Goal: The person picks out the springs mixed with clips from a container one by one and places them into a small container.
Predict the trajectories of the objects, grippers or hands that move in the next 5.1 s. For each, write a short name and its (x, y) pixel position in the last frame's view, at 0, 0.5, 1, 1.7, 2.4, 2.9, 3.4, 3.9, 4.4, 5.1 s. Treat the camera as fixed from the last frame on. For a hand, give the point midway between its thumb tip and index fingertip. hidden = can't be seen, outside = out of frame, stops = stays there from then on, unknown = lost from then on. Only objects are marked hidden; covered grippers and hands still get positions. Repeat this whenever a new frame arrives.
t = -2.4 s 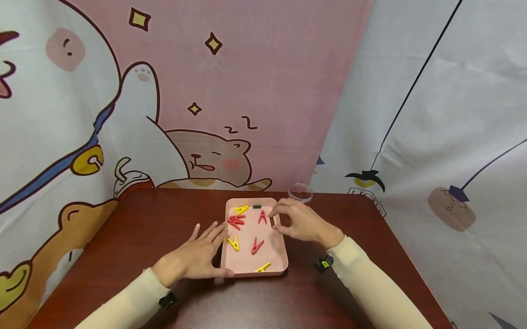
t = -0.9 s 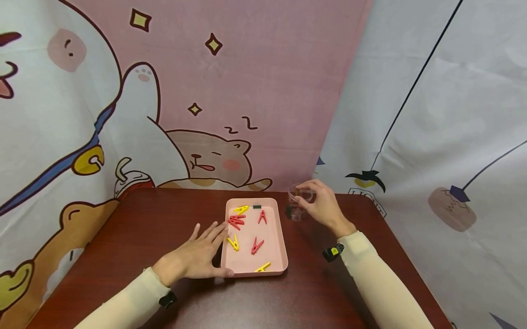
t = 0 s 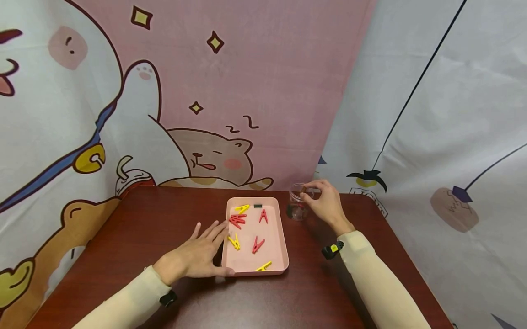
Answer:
right hand: (309, 191) (309, 187) (308, 186) (295, 190) (276, 196) (266, 200) (263, 205) (262, 208) (262, 213) (261, 216)

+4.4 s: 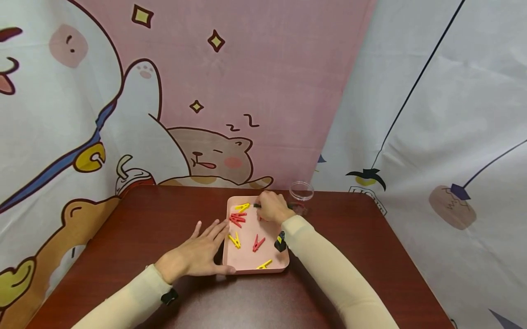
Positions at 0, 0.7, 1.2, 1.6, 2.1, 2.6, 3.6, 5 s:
small dark green spring: (257, 206) (256, 210) (254, 212) (253, 210) (253, 210) (256, 212) (273, 204) (298, 191)
right hand: (262, 212) (262, 215) (259, 213) (257, 211) (256, 212) (259, 215) (275, 208) (302, 192)

